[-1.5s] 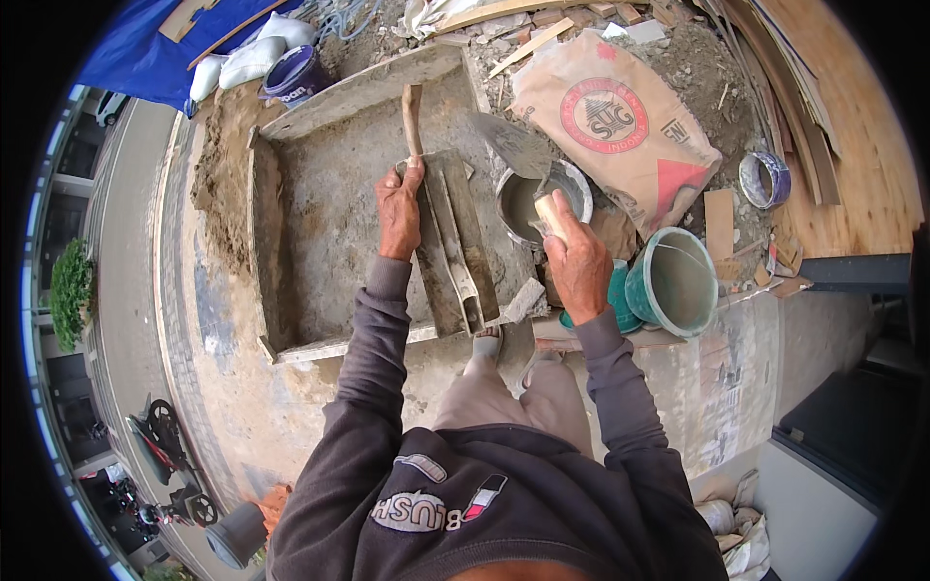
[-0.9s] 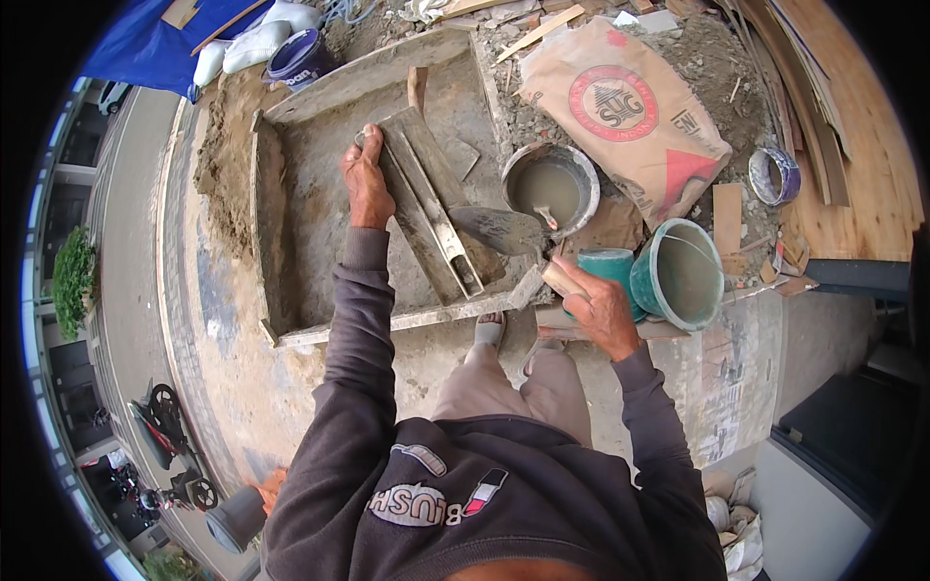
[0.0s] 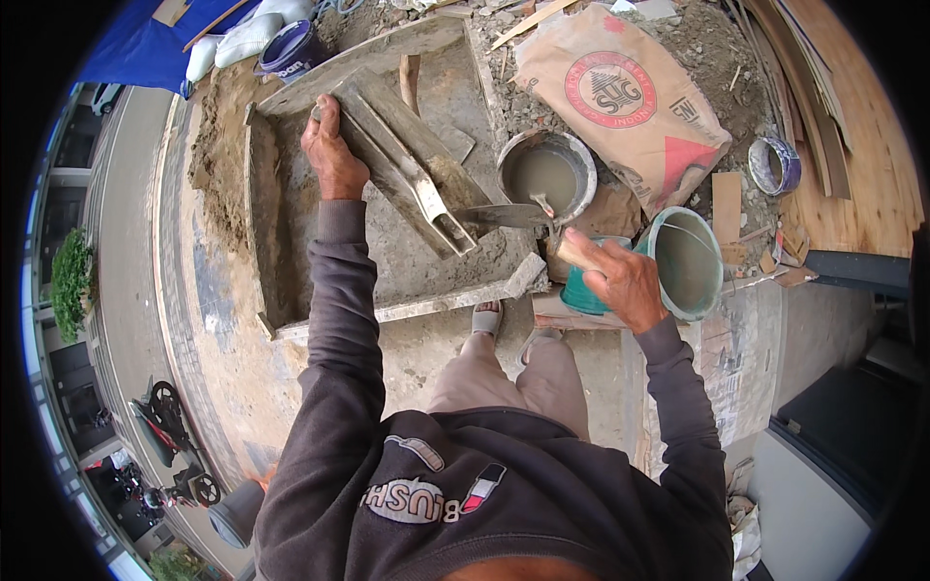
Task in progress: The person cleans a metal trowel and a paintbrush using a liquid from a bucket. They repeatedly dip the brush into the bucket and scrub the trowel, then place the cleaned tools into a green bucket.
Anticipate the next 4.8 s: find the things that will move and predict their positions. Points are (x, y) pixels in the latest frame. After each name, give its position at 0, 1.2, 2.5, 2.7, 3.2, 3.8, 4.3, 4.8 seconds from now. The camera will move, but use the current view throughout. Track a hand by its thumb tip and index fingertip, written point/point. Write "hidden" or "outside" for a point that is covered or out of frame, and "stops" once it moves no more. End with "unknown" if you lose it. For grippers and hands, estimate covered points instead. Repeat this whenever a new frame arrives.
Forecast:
rectangular plastering float: (408, 171) (379, 176) (459, 213) (463, 213) (456, 235) (514, 274) (550, 214) (541, 210)
pointed trowel with wooden handle: (536, 225) (539, 234) (526, 262) (522, 264) (560, 240) (550, 242) (587, 184) (574, 199)
left hand: (326, 94)/(342, 97) (305, 165)/(293, 163) (396, 230)/(401, 225) (406, 233)/(409, 228) (391, 242)/(397, 238) (463, 219)/(471, 224) (516, 246)/(521, 255) (475, 291)/(477, 295)
right hand: (598, 268)/(574, 226) (592, 290)/(582, 247) (560, 308)/(560, 273) (552, 312)/(552, 279) (570, 314)/(568, 300) (562, 308)/(570, 289) (565, 220)/(569, 219) (582, 236)/(590, 225)

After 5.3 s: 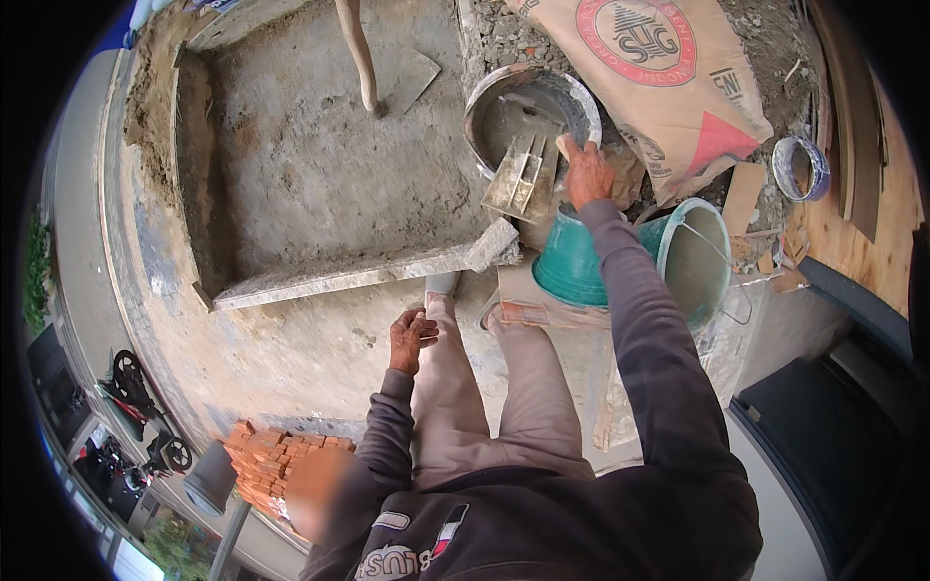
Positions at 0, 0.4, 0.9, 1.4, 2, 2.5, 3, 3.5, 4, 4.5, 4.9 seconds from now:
rectangular plastering float: (523, 174) (523, 174) (523, 175) (480, 197) (453, 222) (464, 192) (469, 180) (477, 192) (457, 187) (443, 189) (440, 177)
paintbrush: (525, 167) (525, 167) (525, 167) (525, 167) (522, 149) (498, 167) (531, 143) (548, 131) (522, 143) (535, 154) (493, 189)
left hand: (419, 313)/(424, 310) (433, 256)/(428, 244) (542, 187)/(516, 167) (472, 213)/(448, 180) (444, 257)/(422, 215) (470, 214)/(456, 180) (468, 214)/(461, 177) (463, 228)/(458, 187) (447, 231)/(443, 187) (430, 226)/(413, 191) (429, 205)/(410, 178)
right hand: (571, 166)/(560, 134) (563, 169)/(560, 138) (571, 183)/(565, 149) (588, 175)/(579, 150) (529, 155)/(527, 154) (546, 189)/(521, 170) (562, 170)/(545, 149) (563, 161)/(546, 137) (561, 174)/(544, 149) (565, 183)/(548, 157) (530, 222)/(510, 194)

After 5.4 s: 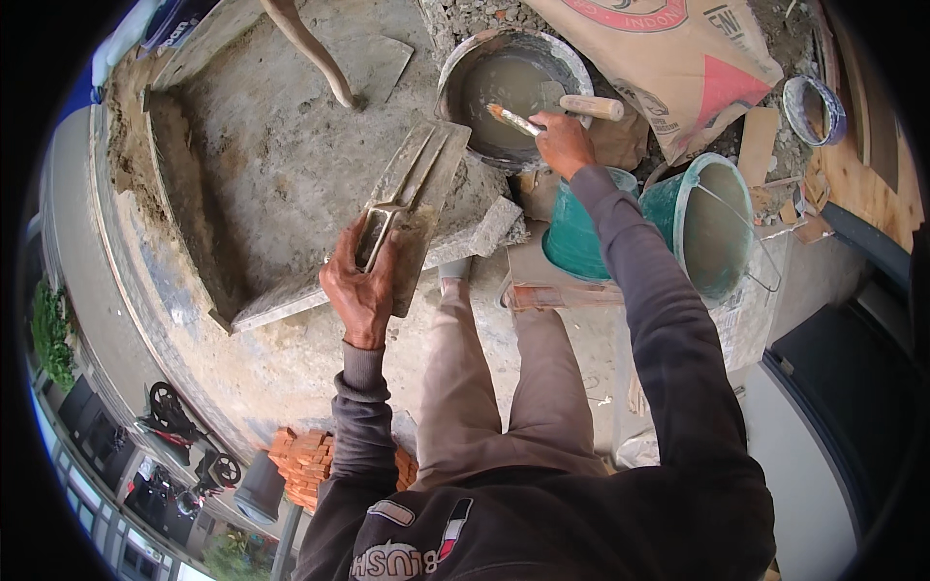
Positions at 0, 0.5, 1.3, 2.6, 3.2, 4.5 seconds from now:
rectangular plastering float: (401, 206) (415, 191) (432, 206) (432, 211) (437, 215) (405, 208)
paintbrush: (519, 122) (518, 140) (539, 123) (523, 149) (468, 174) (530, 126)
left hand: (392, 235)/(366, 213) (414, 213)/(387, 191) (417, 236)/(393, 207) (423, 249)/(404, 215) (432, 254)/(415, 216) (380, 237)/(360, 216)
right hand: (544, 128)/(536, 118) (560, 160)/(537, 144) (570, 141)/(553, 125) (555, 173)/(537, 149) (518, 195)/(490, 171) (566, 144)/(545, 128)

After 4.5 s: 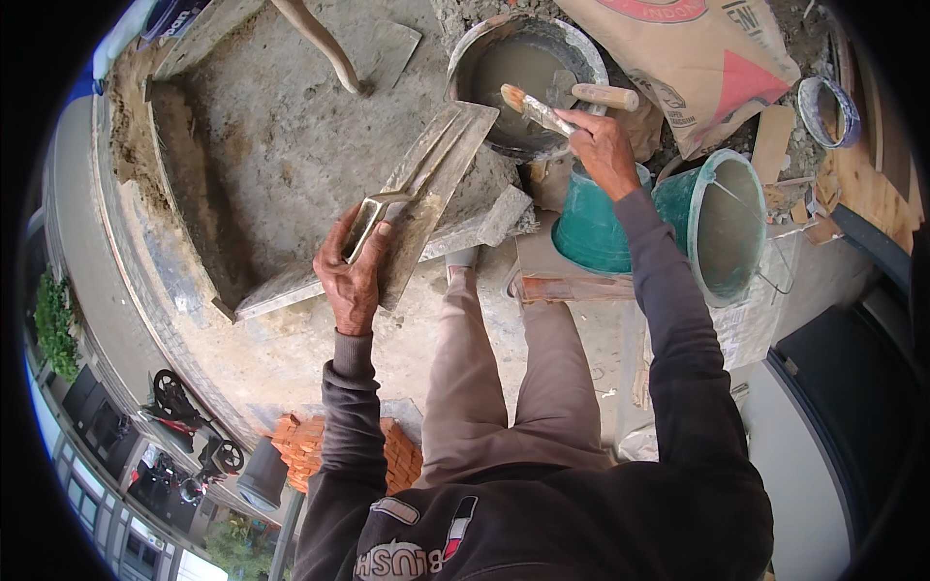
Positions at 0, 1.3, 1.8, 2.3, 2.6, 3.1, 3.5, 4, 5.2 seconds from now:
rectangular plastering float: (411, 196) (411, 184) (433, 182) (425, 197) (429, 207) (440, 238) (456, 244) (458, 181) (454, 215)
paintbrush: (542, 113) (535, 116) (518, 138) (492, 165) (523, 141) (536, 119) (528, 166) (573, 184) (541, 152)
left hand: (385, 226)/(365, 204) (402, 216)/(376, 195) (423, 215)/(398, 186) (411, 231)/(390, 200) (417, 247)/(399, 211) (409, 273)/(399, 231) (404, 272)/(400, 222) (479, 273)/(452, 239) (451, 285)/(447, 251)
right hand: (578, 133)/(557, 116) (571, 146)/(550, 123) (563, 163)/(534, 145) (541, 183)/(517, 163) (558, 167)/(537, 147) (568, 154)/(553, 131) (559, 201)/(542, 193) (558, 237)/(550, 222) (585, 189)/(563, 148)

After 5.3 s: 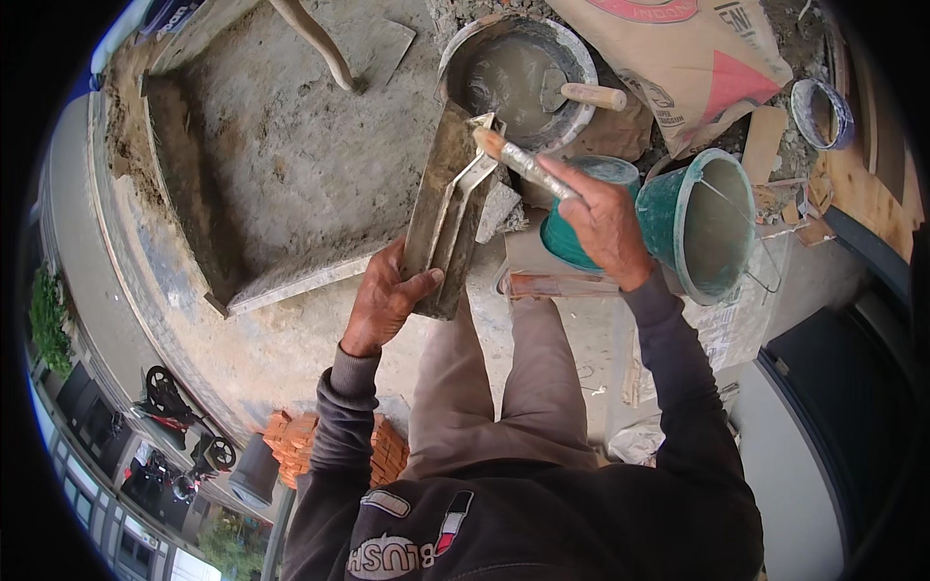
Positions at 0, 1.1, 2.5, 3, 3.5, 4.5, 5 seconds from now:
rectangular plastering float: (450, 208) (462, 210) (446, 203) (441, 208) (414, 202) (398, 165) (397, 164)
paintbrush: (522, 163) (491, 136) (525, 120) (507, 143) (527, 106) (469, 184) (470, 213)
left hand: (445, 276)/(442, 243) (438, 274)/(427, 241) (405, 243)/(405, 209) (405, 259)/(403, 223) (382, 253)/(381, 223) (384, 213)/(373, 191) (378, 207)/(366, 187)
right hand: (567, 198)/(545, 156) (530, 171)/(519, 135) (569, 144)/(536, 128) (557, 170)/(526, 149) (547, 113)/(535, 103) (521, 190)/(491, 168) (525, 213)/(489, 195)

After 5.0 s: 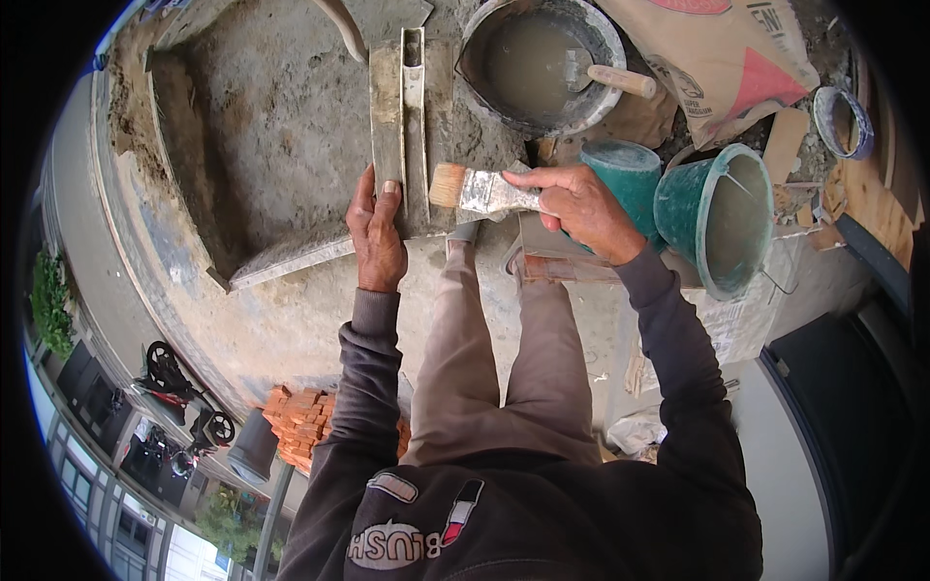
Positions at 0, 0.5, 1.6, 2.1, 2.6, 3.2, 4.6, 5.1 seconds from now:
rectangular plastering float: (411, 138) (386, 138) (408, 213) (427, 221) (426, 223) (436, 227) (431, 214) (426, 225)
paintbrush: (488, 192) (481, 212) (544, 94) (468, 129) (473, 146) (501, 115) (505, 134) (529, 133)
left hand: (390, 182)/(378, 161) (371, 177)/(366, 156) (394, 263)/(386, 232) (392, 264)/(387, 235) (393, 271)/(388, 239) (385, 280)/(381, 244) (385, 269)/(387, 235) (382, 285)/(386, 252)
right hand: (546, 194)/(508, 174) (544, 221)/(507, 196) (577, 121)/(564, 99) (505, 152)/(484, 129) (519, 168)/(498, 143) (544, 137)/(531, 112) (549, 156)/(528, 137) (576, 157)/(559, 136)

